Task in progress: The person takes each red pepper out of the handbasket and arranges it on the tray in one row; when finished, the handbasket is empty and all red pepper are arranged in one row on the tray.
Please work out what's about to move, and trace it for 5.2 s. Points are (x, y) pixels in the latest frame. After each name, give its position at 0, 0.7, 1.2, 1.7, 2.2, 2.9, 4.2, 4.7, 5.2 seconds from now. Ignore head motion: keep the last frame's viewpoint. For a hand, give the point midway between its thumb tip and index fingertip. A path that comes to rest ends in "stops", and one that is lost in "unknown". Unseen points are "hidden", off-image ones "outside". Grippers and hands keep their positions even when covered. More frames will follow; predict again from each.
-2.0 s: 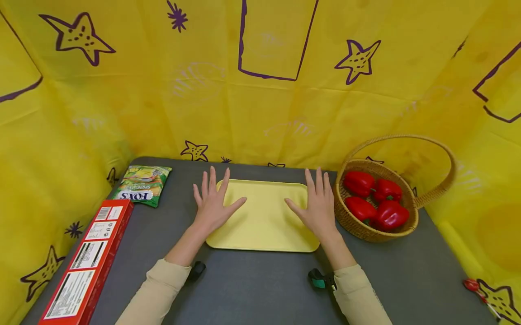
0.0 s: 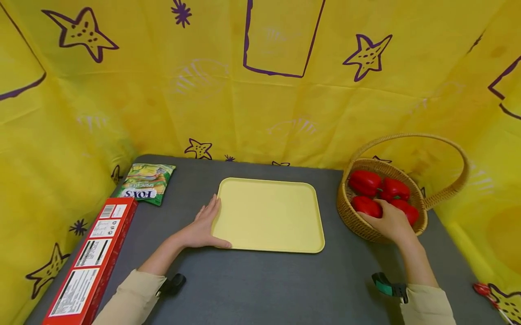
red bell pepper: (366, 207) (369, 197) (361, 189) (331, 196) (307, 205) (297, 206) (280, 205) (269, 205) (256, 203)
right hand: (367, 209) (369, 197) (360, 190) (331, 196) (307, 206) (296, 207) (277, 205) (263, 204) (250, 202)

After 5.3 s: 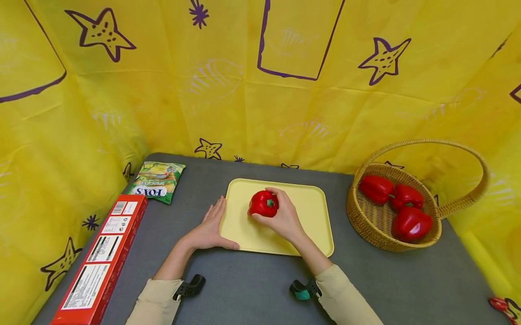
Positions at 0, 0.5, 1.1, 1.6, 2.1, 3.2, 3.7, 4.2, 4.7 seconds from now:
red bell pepper: (264, 204) (254, 201) (245, 200) (243, 200) (242, 198) stops
right hand: (257, 203) (246, 198) (237, 198) (240, 200) (239, 199) (247, 194) (270, 194) (291, 197) (321, 193)

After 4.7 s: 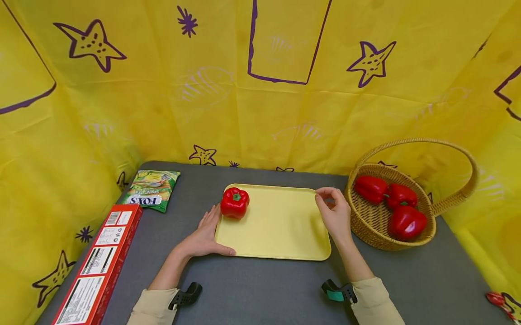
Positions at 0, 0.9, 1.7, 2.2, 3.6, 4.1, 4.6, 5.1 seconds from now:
right hand: (316, 195) (355, 188) (371, 182) (375, 182) (379, 188) stops

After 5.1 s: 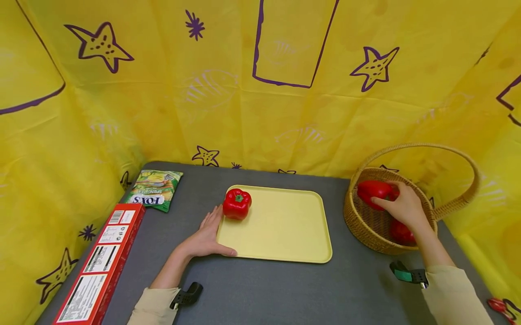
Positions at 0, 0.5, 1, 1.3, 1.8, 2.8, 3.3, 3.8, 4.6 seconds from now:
red bell pepper: (375, 194) (377, 197) (377, 199) (370, 197) (349, 199) (316, 210) (306, 213) (295, 213) (281, 213)
right hand: (381, 191) (383, 196) (382, 200) (375, 199) (353, 200) (318, 208) (305, 211) (293, 213) (276, 211)

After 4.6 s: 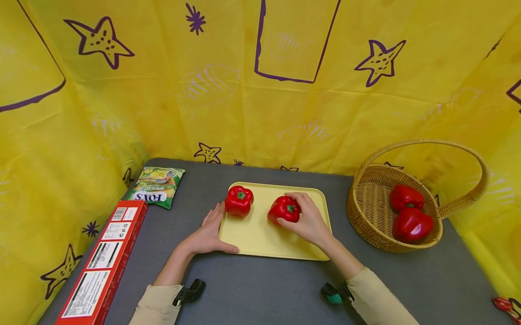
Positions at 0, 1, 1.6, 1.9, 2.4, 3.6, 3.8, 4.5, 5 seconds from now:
red bell pepper: (283, 210) (270, 207) (266, 206) stops
right hand: (279, 209) (263, 205) (260, 205) (260, 205) (259, 203) (275, 201) (284, 201) (316, 199) (356, 200)

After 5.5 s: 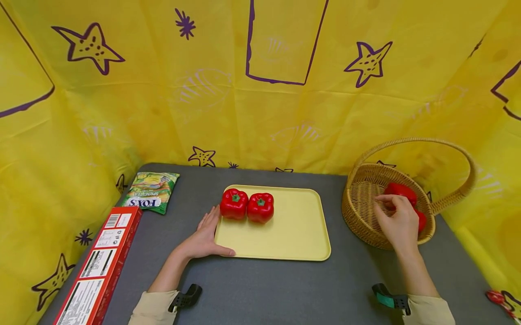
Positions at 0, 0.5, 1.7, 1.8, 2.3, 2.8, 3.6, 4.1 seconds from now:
red bell pepper: (411, 221) (411, 221) (401, 221) (399, 221) (395, 219) (394, 219) (385, 214) (377, 207)
right hand: (377, 203) (395, 205) (398, 214) (395, 214) (393, 215) (394, 217) (385, 208) (380, 202)

